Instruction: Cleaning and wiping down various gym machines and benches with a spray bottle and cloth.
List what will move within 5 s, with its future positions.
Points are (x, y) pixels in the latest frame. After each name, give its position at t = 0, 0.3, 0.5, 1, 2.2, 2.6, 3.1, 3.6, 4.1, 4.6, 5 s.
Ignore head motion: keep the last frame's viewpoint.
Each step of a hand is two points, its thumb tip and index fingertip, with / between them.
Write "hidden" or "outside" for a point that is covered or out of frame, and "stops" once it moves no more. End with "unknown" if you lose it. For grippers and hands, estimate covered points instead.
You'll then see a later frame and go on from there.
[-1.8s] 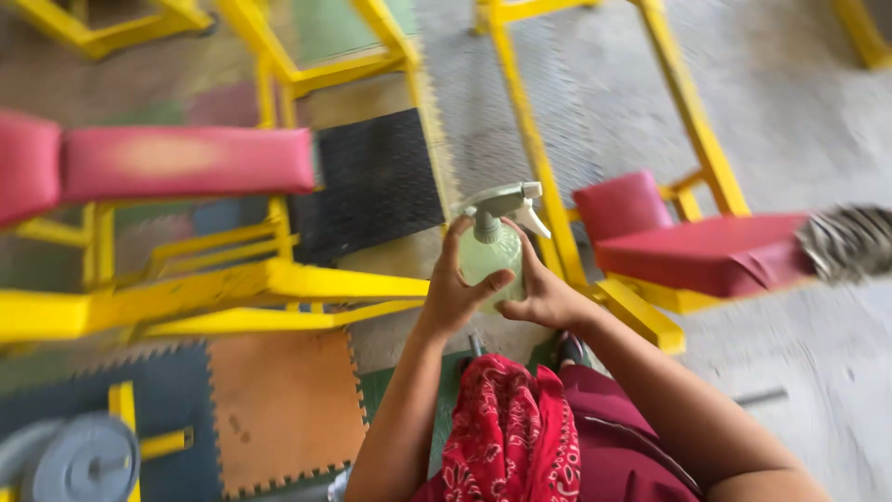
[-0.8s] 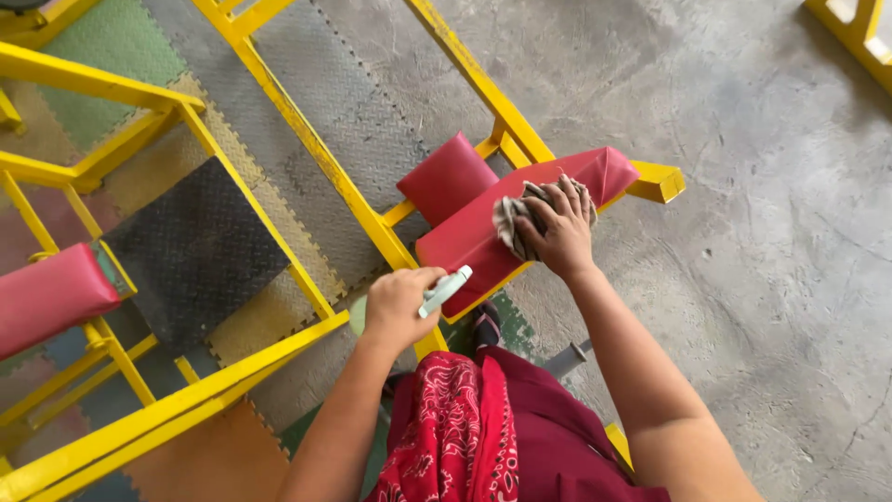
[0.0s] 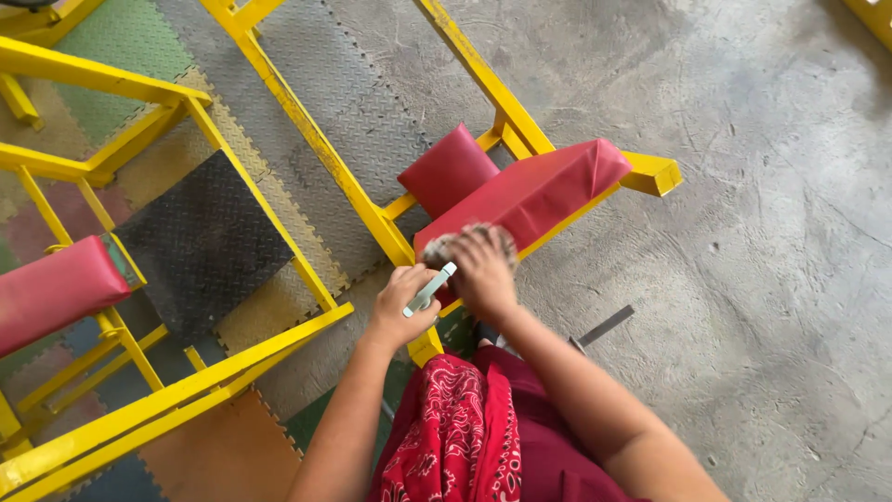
pale green spray bottle: (425, 294) (432, 297) (435, 289) (457, 345) (603, 308) (615, 265) (649, 159) (543, 27) outside outside outside
gray-brown striped cloth: (470, 251) (531, 211) (539, 204) (597, 335) (749, 295) (744, 214) (807, 28) outside outside outside outside
left hand: (434, 302)/(435, 276) (434, 303)/(440, 281) (439, 301)/(443, 283) (467, 353)/(480, 321) (609, 318)/(618, 303) (615, 275)/(622, 257) (666, 160)/(656, 143) (562, 9)/(550, 6) outside outside outside
right hand: (456, 272)/(447, 248) (528, 221)/(518, 196) (520, 205)/(517, 186) (565, 317)/(556, 309) (731, 303)/(684, 280) (738, 257)/(678, 240) (761, 83)/(705, 97) outside outside outside outside

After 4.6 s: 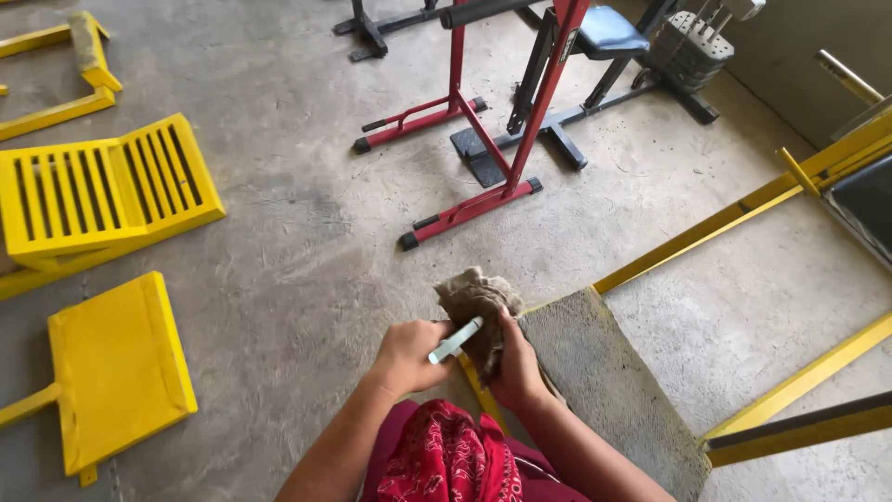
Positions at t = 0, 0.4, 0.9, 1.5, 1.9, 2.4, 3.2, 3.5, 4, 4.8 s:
pale green spray bottle: (450, 346) (411, 218) (412, 103) (424, 98) (434, 103) (427, 101) (371, 77) (361, 76) (386, 64) (428, 54)
gray-brown striped cloth: (481, 314) (457, 191) (463, 72) (474, 49) (554, 34) (461, 60) (435, 39) (444, 96) (558, 34) (559, 67)
left hand: (453, 359)/(449, 346) (421, 224)/(423, 205) (417, 110)/(432, 94) (433, 103)/(446, 83) (446, 103)/(457, 84) (438, 103)/(447, 79) (380, 82)/(395, 66) (368, 80)/(380, 70) (392, 68)/(406, 57) (431, 61)/(448, 54)
right hand: (504, 314)/(473, 310) (484, 171)/(461, 170) (452, 79)/(457, 59) (470, 60)/(469, 50) (549, 30)/(548, 36) (455, 89)/(440, 60) (424, 45)/(431, 45) (463, 95)/(446, 104) (534, 45)/(574, 44) (558, 68)/(565, 82)

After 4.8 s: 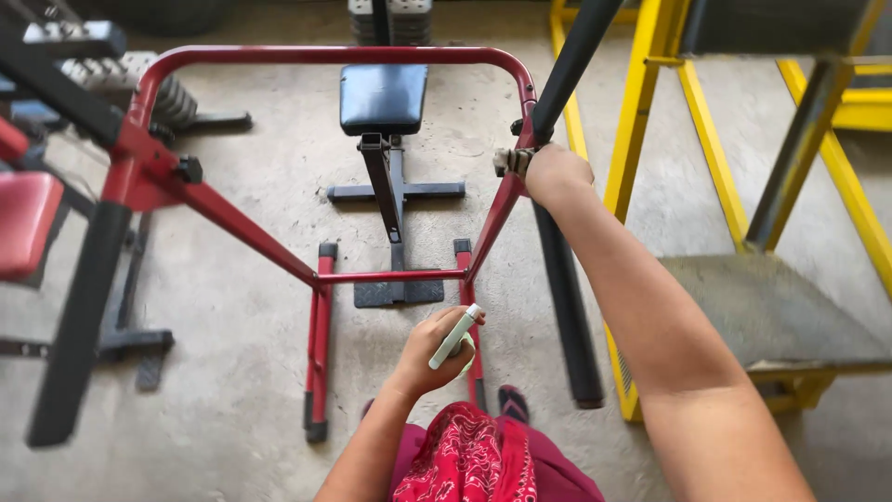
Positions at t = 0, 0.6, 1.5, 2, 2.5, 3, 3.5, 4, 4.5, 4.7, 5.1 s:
pale green spray bottle: (454, 343) (376, 306) (355, 168) (322, 96) (339, 106) (343, 112) (350, 115) (334, 110) (252, 142) (220, 154) (169, 174)
gray-brown striped cloth: (516, 165) (430, 262) (533, 81) (506, 83) (424, 87) (483, 77) (555, 101) (447, 87) (326, 86) (277, 91) (187, 107)
left hand: (467, 344)/(479, 315) (386, 319)/(389, 295) (363, 170)/(369, 142) (333, 100)/(348, 81) (354, 116)/(360, 96) (353, 111)/(360, 98) (357, 121)/(365, 109) (342, 115)/(354, 105) (259, 142)/(263, 121) (230, 151)/(225, 126) (181, 165)/(177, 143)
right hand: (525, 169)/(540, 170) (428, 267)/(423, 244) (499, 103)/(535, 51) (504, 110)/(521, 97) (422, 87)/(429, 90) (492, 78)/(481, 55) (567, 110)/(582, 100) (446, 82)/(452, 85) (318, 86)/(320, 85) (266, 90)/(272, 88) (187, 96)/(177, 91)

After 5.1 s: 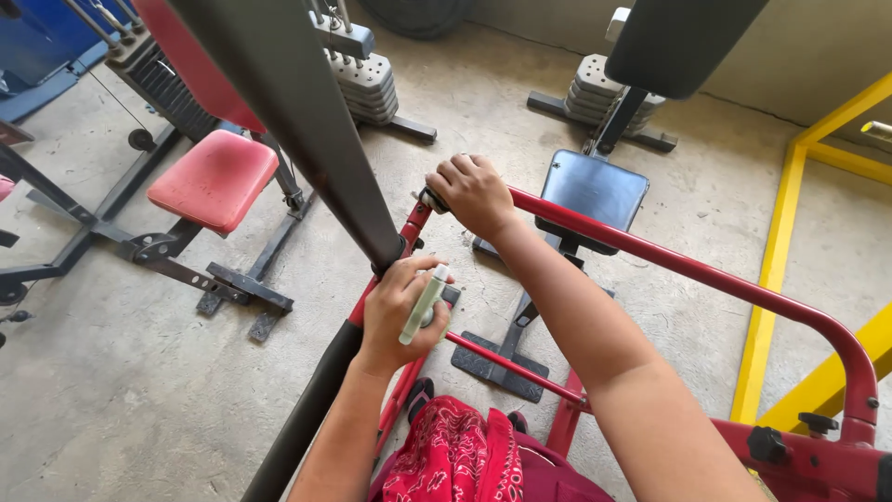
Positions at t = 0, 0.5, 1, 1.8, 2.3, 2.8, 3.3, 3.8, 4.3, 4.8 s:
pale green spray bottle: (422, 307) (408, 338) (380, 391) (355, 433) (337, 445) (380, 380) (370, 406) (369, 403) (364, 396) (368, 383)
gray-brown striped cloth: (440, 197) (531, 194) (611, 218) (397, 303) (326, 312) (320, 302) (366, 291) (347, 305) (329, 292) (454, 262)
left hand: (436, 301)/(444, 280) (414, 323)/(421, 301) (397, 371)/(401, 345) (368, 436)/(366, 395) (348, 442)/(342, 405) (391, 386)/(370, 362) (391, 394)/(382, 371) (382, 400)/(378, 367) (377, 396)/(368, 368) (382, 386)/(371, 356)
right hand: (447, 187)/(440, 179) (541, 200)/(550, 195) (627, 231)/(633, 218) (404, 317)/(408, 284) (311, 309)/(353, 302) (305, 307)/(333, 292) (392, 317)/(360, 290) (343, 304)/(368, 300) (320, 296)/(328, 289) (476, 228)/(438, 225)

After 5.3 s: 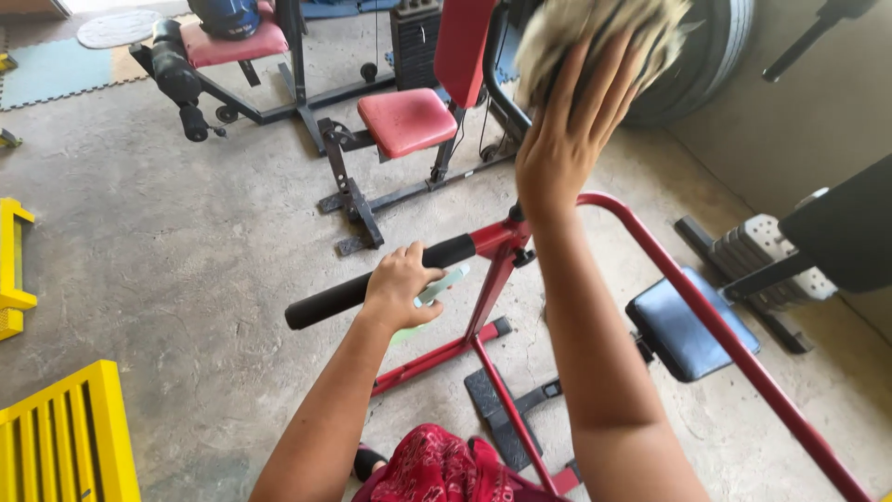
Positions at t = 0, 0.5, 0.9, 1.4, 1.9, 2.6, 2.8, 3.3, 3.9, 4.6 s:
pale green spray bottle: (429, 297) (432, 300) (430, 297) (405, 308) (417, 301) (444, 302) (444, 301) (422, 304) (357, 328) (385, 318)
gray-brown striped cloth: (599, 49) (531, 206) (654, 41) (570, 120) (558, 255) (556, 216) (551, 227) (549, 220) (475, 292) (499, 294)
left hand: (438, 306)/(444, 282) (442, 310)/(447, 287) (429, 305)/(439, 281) (412, 317)/(421, 287) (423, 313)/(436, 281) (453, 312)/(461, 281) (451, 311)/(462, 282) (442, 304)/(457, 282) (375, 332)/(395, 304) (389, 325)/(399, 295)
right hand: (548, 96)/(580, 51) (516, 234)/(511, 202) (648, 80)/(673, 23) (597, 123)/(573, 125) (583, 242)/(567, 250) (549, 203)/(535, 204) (546, 197)/(547, 224) (542, 231)/(533, 226) (473, 295)/(471, 286) (509, 305)/(499, 289)

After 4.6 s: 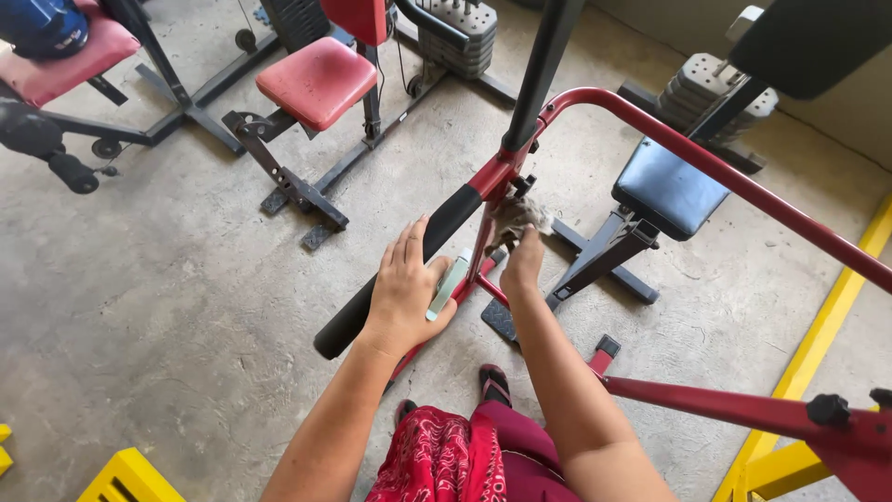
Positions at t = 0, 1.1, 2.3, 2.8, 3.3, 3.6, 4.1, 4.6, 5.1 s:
pale green spray bottle: (443, 293) (510, 248) (507, 237) (499, 265) (389, 342) (390, 344) (390, 345) (377, 386) (487, 448)
gray-brown striped cloth: (517, 220) (513, 233) (490, 264) (504, 220) (434, 244) (432, 241) (485, 182) (434, 325) (521, 407)
left hand: (450, 297)/(445, 265) (508, 218)/(491, 221) (504, 206)/(488, 212) (506, 266)/(502, 240) (405, 350)/(399, 305) (400, 351)/(400, 310) (397, 347)/(399, 307) (390, 382)/(396, 357) (496, 459)/(503, 434)
right hand: (532, 226)/(514, 216) (496, 249)/(493, 237) (484, 261)/(483, 255) (513, 217)/(505, 208) (424, 296)/(412, 267) (431, 274)/(404, 252) (475, 211)/(464, 192) (453, 329)/(440, 311) (532, 423)/(520, 403)

